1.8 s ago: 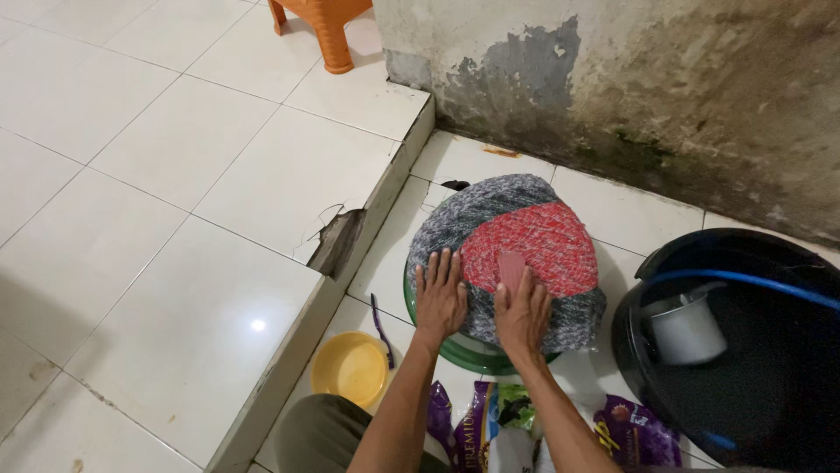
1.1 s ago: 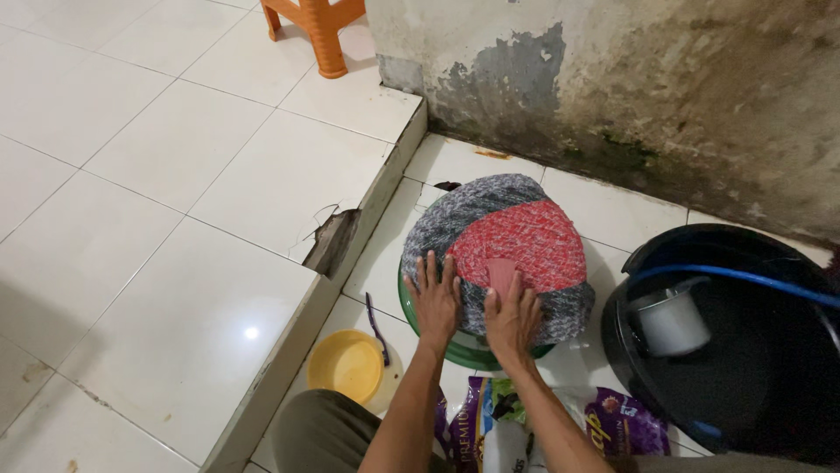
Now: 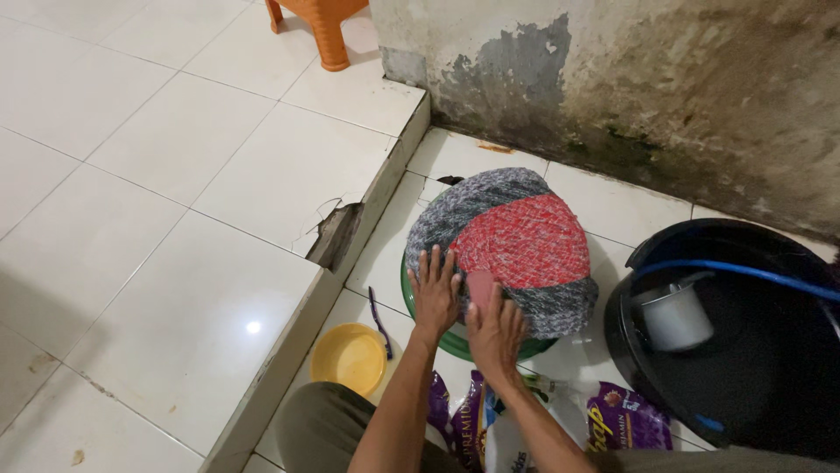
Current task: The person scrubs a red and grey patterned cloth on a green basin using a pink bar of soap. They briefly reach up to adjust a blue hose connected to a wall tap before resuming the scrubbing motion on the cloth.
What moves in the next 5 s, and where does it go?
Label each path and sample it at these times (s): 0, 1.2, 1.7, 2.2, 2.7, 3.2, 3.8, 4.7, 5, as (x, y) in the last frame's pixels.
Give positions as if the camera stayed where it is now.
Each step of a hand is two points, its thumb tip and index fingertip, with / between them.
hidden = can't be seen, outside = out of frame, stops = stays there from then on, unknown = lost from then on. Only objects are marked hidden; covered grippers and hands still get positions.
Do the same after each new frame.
pink soap bar: (482, 292) (502, 293) (488, 296) (506, 289) (490, 292) (493, 290) (501, 298) (491, 291) (479, 288)
left hand: (457, 277)/(450, 251) (460, 283)/(448, 257) (453, 279)/(439, 256) (453, 283)/(410, 268) (443, 280)/(434, 280) (431, 275)/(421, 272) (436, 274)/(422, 266) (417, 280)/(405, 280) (415, 279)/(402, 280)
right hand: (472, 308)/(497, 283) (490, 309)/(518, 287) (477, 312)/(505, 284) (494, 304)/(523, 282) (481, 309)/(508, 283) (481, 306)/(511, 282) (490, 312)/(519, 292) (479, 306)/(508, 283) (469, 305)/(494, 277)

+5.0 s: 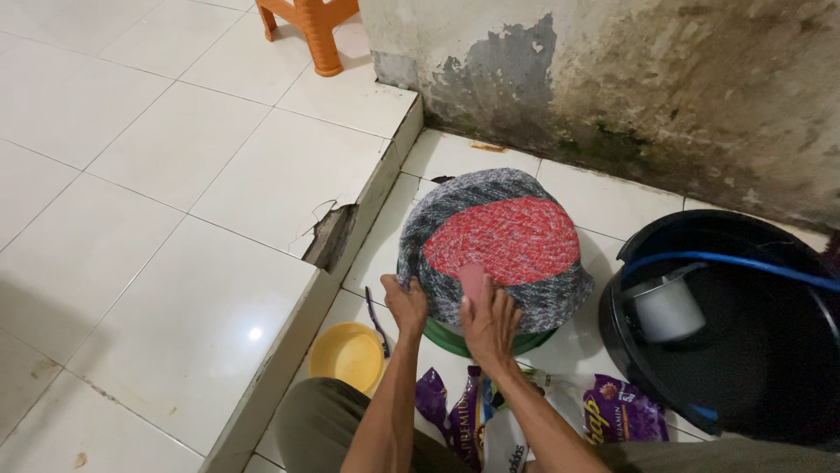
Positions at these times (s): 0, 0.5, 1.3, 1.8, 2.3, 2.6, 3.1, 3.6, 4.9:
pink soap bar: (474, 285) (467, 279) (480, 267) (468, 268) (485, 258) (467, 260) (471, 253) (500, 240) (475, 235)
left hand: (412, 278)/(399, 280) (431, 283)/(440, 253) (432, 287)/(436, 261) (440, 270)/(436, 244) (446, 255)/(442, 243) (445, 253)/(441, 238) (444, 240)/(437, 237) (444, 243)/(438, 220) (443, 242)/(440, 217)
right hand: (465, 301)/(489, 274) (459, 294)/(483, 267) (469, 282)/(494, 258) (459, 284)/(482, 258) (475, 272)/(502, 251) (459, 276)/(482, 250) (464, 268)/(489, 243) (488, 252)/(517, 232) (466, 251)/(489, 227)

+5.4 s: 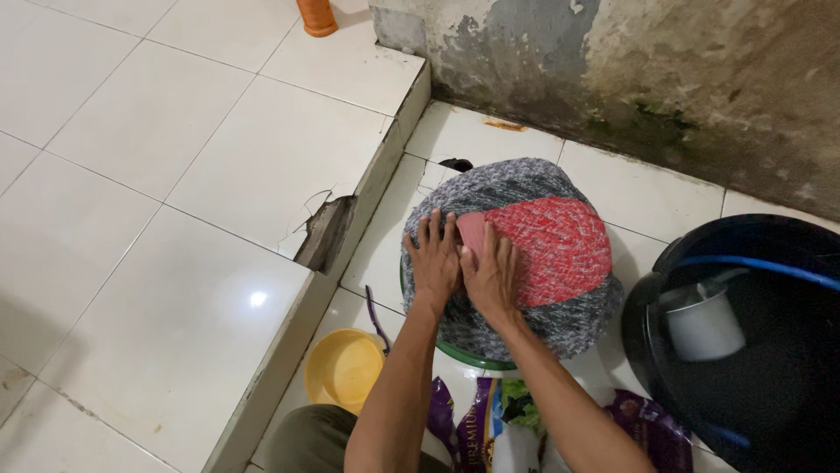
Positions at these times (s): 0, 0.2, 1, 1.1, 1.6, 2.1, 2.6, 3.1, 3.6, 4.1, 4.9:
pink soap bar: (474, 233) (486, 231) (496, 215) (505, 211) (478, 203) (458, 195) (456, 188) (490, 190) (509, 234) (493, 263) (534, 286)
left hand: (462, 247)/(450, 216) (457, 246)/(451, 215) (456, 240)/(446, 209) (456, 240)/(445, 208) (454, 238)/(443, 208) (453, 241)/(447, 210) (455, 243)/(445, 209) (455, 239)/(447, 209) (453, 239)/(443, 210) (453, 244)/(452, 221) (479, 266)/(463, 243)
right hand: (464, 250)/(490, 220) (477, 249)/(503, 222) (485, 234)/(514, 209) (493, 224)/(525, 203) (470, 222)/(495, 198) (452, 216)/(474, 188) (450, 208)/(472, 178) (482, 206)/(510, 182) (497, 253)/(525, 225) (480, 279)/(506, 249) (534, 282)/(563, 260)

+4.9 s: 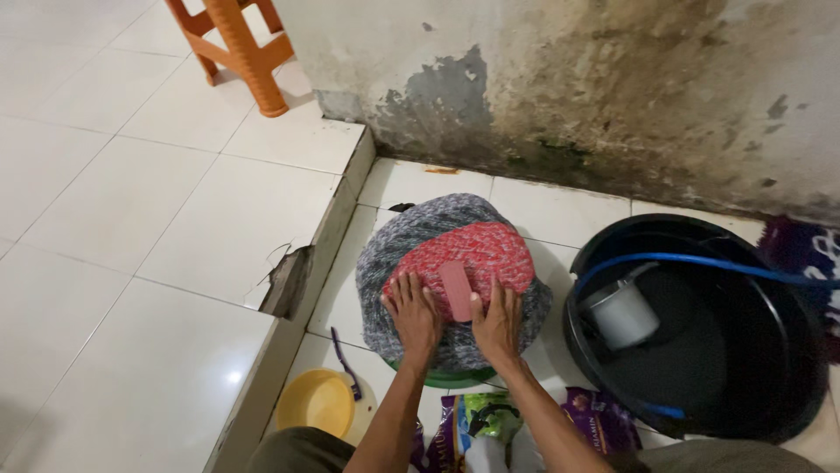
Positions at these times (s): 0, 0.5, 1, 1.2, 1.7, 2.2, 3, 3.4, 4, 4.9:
pink soap bar: (457, 290) (461, 286) (452, 286) (457, 287) (454, 288) (484, 279) (538, 222) stops
left hand: (427, 291)/(411, 273) (435, 301)/(427, 276) (439, 303)/(426, 274) (436, 303)/(426, 275) (437, 303)/(425, 276) (432, 305)/(426, 274) (499, 252)/(483, 229) (564, 135)/(541, 110) outside outside
right hand: (473, 297)/(495, 275) (455, 312)/(475, 276) (449, 312)/(469, 278) (455, 311)/(475, 279) (453, 312)/(473, 278) (476, 304)/(502, 275) (543, 248)/(577, 223) (634, 125)/(677, 97) outside outside

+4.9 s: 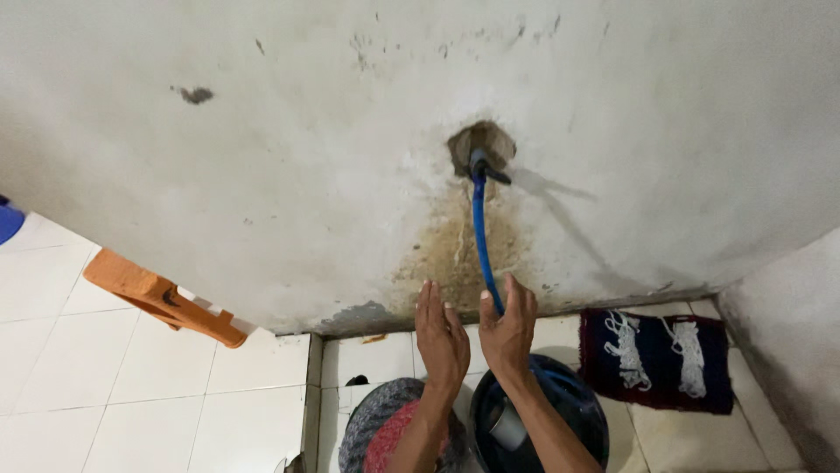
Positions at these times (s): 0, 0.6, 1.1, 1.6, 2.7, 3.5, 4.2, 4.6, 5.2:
black tap handle: (497, 175) (497, 175) (526, 165) (523, 156) (576, 77) hidden hidden hidden hidden
left hand: (449, 306)/(436, 284) (482, 247)/(471, 227) (499, 219)/(489, 200) (501, 205)/(494, 186) (438, 263)/(427, 242) (385, 388)/(377, 369) (368, 450)/(362, 434) (372, 454)/(362, 438) (370, 460)/(358, 446)
right hand: (486, 295)/(509, 275) (513, 234)/(525, 220) (523, 210)/(526, 214) (525, 189)/(527, 195) (480, 260)/(501, 246) (424, 384)/(440, 368) (413, 444)/(426, 427) (411, 452)/(423, 434) (406, 458)/(413, 442)

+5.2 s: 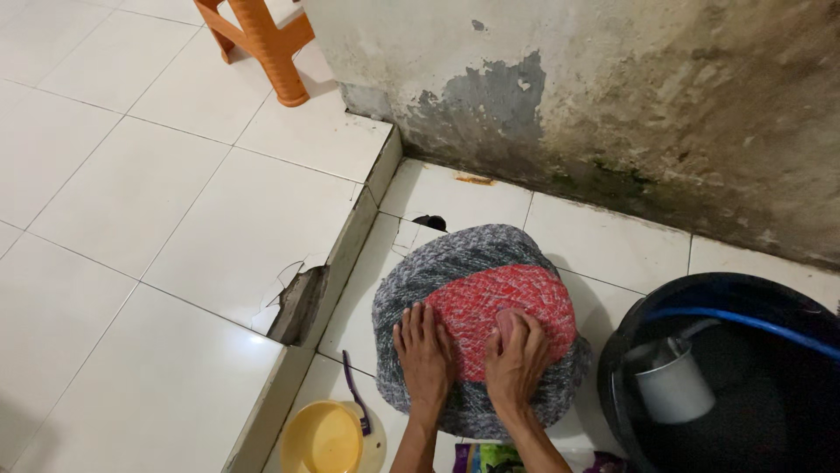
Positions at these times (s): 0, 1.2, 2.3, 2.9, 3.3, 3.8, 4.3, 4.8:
pink soap bar: (508, 327) (488, 319) (465, 337) (462, 350) (469, 364) (491, 349) (488, 333) (469, 330)
right hand: (495, 333)/(512, 313) (473, 329)/(487, 306) (459, 355)/(462, 328) (453, 368)/(465, 343) (459, 379)/(475, 352) (477, 366)/(495, 343) (477, 346)/(490, 322) (459, 343)/(471, 320)

